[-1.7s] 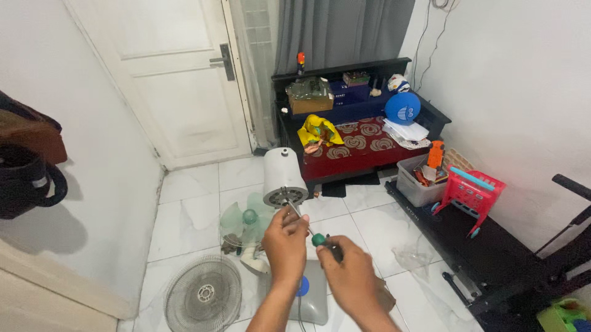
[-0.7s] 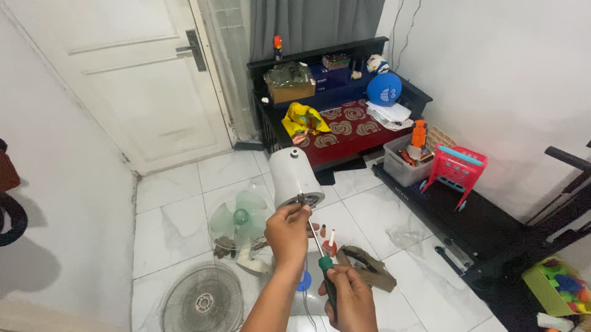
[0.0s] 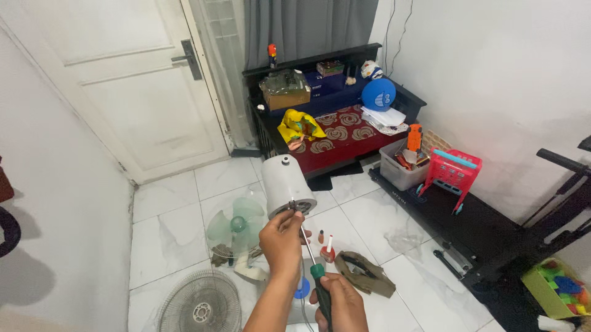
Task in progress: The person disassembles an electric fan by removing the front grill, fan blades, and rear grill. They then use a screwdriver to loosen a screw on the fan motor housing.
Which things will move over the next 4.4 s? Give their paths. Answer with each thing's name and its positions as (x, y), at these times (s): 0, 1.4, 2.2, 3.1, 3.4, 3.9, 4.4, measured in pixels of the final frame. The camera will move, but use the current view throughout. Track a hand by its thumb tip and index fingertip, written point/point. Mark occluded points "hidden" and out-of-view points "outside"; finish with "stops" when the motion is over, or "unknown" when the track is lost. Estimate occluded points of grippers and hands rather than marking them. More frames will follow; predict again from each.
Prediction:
left hand: (299, 214)/(298, 212) (302, 214)/(301, 211) (302, 211)/(300, 208) (302, 213)/(300, 212) (301, 214)/(299, 211) (308, 214)/(281, 206) (308, 203)/(275, 172)
right hand: (327, 279)/(317, 278) (317, 282)/(319, 278) (323, 278)/(317, 273) (327, 278)/(305, 279) (329, 279)/(313, 280) (329, 275)/(307, 279) (326, 272)/(307, 279)

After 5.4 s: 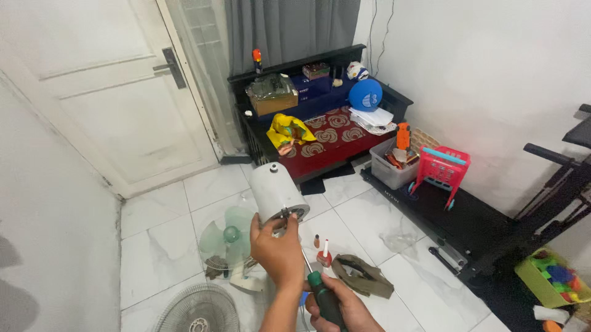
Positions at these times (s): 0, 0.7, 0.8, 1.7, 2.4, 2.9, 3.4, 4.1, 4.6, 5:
left hand: (292, 218)/(286, 223) (288, 214)/(285, 220) (287, 216)/(285, 222) (286, 215)/(286, 221) (282, 216)/(283, 219) stops
right hand: (328, 279)/(306, 292) (311, 281)/(318, 267) (323, 286)/(314, 276) (327, 294)/(317, 284) (326, 290)/(316, 290) (316, 300)/(319, 291) (317, 311)/(314, 286) (315, 304)/(325, 285) (313, 315)/(322, 280) (317, 317)/(324, 283)

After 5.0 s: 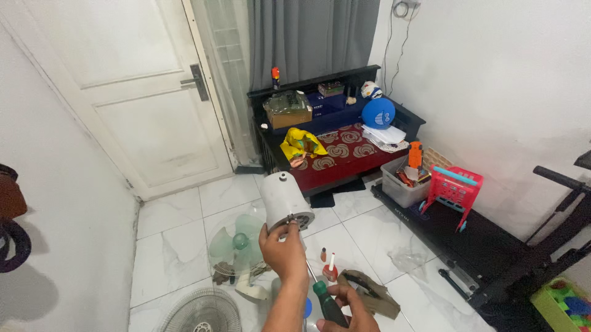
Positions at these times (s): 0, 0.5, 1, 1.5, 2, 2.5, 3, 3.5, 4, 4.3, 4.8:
left hand: (293, 223)/(293, 229) (285, 229)/(290, 229) (294, 234)/(281, 238) (306, 234)/(288, 238) (306, 234)/(288, 239) (307, 234)/(289, 238) (305, 233)/(287, 236) (304, 229)/(294, 227) stops
right hand: (322, 325)/(331, 293) (320, 316)/(330, 287) (332, 316)/(339, 290) (327, 315)/(334, 290) (328, 316)/(334, 293) (328, 313)/(328, 296) (338, 303)/(318, 294) (316, 310)/(331, 288) (343, 295)/(328, 295) (330, 293)/(332, 288) (339, 304)/(327, 293)

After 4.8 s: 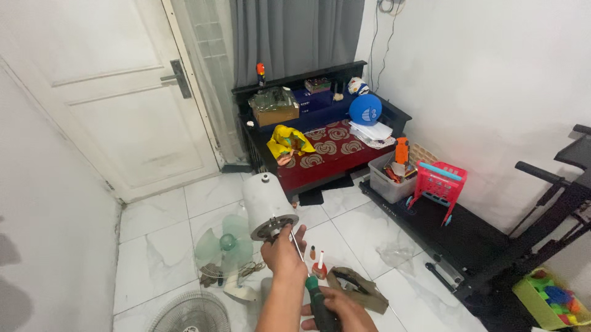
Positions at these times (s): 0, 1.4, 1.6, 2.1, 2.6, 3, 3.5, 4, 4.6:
green and black screwdriver: (311, 282) (312, 284) (309, 285) (308, 287) (310, 292) (314, 297) stops
left hand: (288, 227)/(281, 227) (291, 226)/(270, 236) (289, 229)/(270, 236) (288, 227)/(270, 234) (287, 230)/(271, 236) (289, 228)/(268, 237) (290, 231)/(276, 232) stops
right hand: (329, 304)/(316, 292) (315, 316)/(318, 294) (317, 308)/(313, 297) (316, 315)/(317, 290) (318, 316)/(317, 293) stops

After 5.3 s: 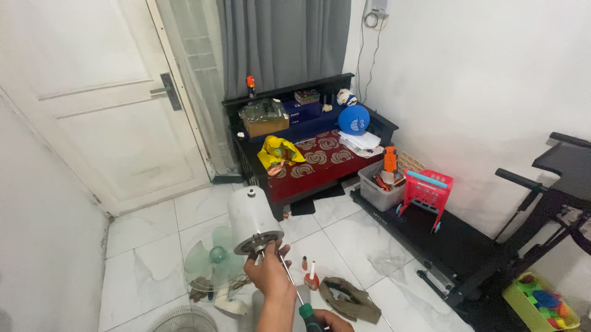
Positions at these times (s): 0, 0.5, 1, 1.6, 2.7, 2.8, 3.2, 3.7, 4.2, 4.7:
green and black screwdriver: (306, 311) (303, 297) (305, 295) (309, 295) (311, 299) (314, 301) (302, 307) (295, 309) stops
white fan motor housing: (254, 219) (256, 217) (258, 219) (263, 219) (267, 218) (268, 216) (271, 216) (274, 215) stops
left hand: (273, 244)/(262, 248) (278, 240)/(264, 247) (276, 243)/(261, 249) (278, 245)/(261, 250) (279, 256)/(285, 250) (277, 258)/(288, 251) (257, 255)/(268, 267) (272, 251)/(274, 258) (275, 250)/(277, 257) (273, 250)/(272, 253)
right hand: (313, 327)/(310, 312) (307, 329)/(307, 304) (307, 326)/(310, 301) (318, 314)/(314, 300) (322, 318)/(316, 306) (324, 318)/(317, 305) (308, 322)/(304, 311) (298, 319)/(289, 316) (299, 323)/(292, 318) (299, 328)/(290, 316)

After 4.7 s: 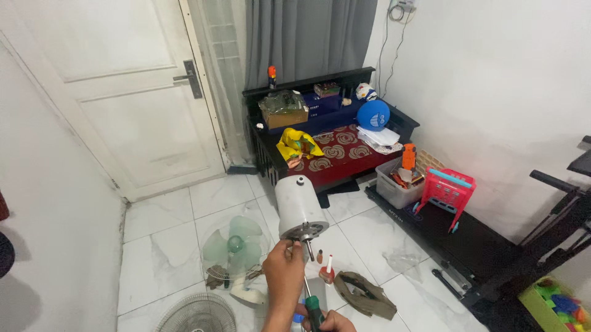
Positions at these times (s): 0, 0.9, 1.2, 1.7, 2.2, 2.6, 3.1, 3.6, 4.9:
green and black screwdriver: (311, 302) (302, 307) (305, 303) (301, 302) (301, 298) (307, 297) (307, 302) (303, 300) (298, 304)
left hand: (297, 242)/(295, 245) (295, 241)/(296, 245) (295, 240)/(296, 245) (296, 240)/(295, 243) (296, 238)/(297, 241) (297, 237)/(302, 243) (285, 232)/(287, 242) (286, 209)/(304, 236) (291, 241)/(295, 241)
right hand: (315, 322)/(305, 309) (296, 320)/(294, 301) (308, 318)/(298, 309) (295, 315)/(301, 303) (299, 318)/(306, 306) (309, 313)/(308, 304) (317, 315)/(301, 307) (312, 309)/(300, 311) (300, 323)/(301, 310)

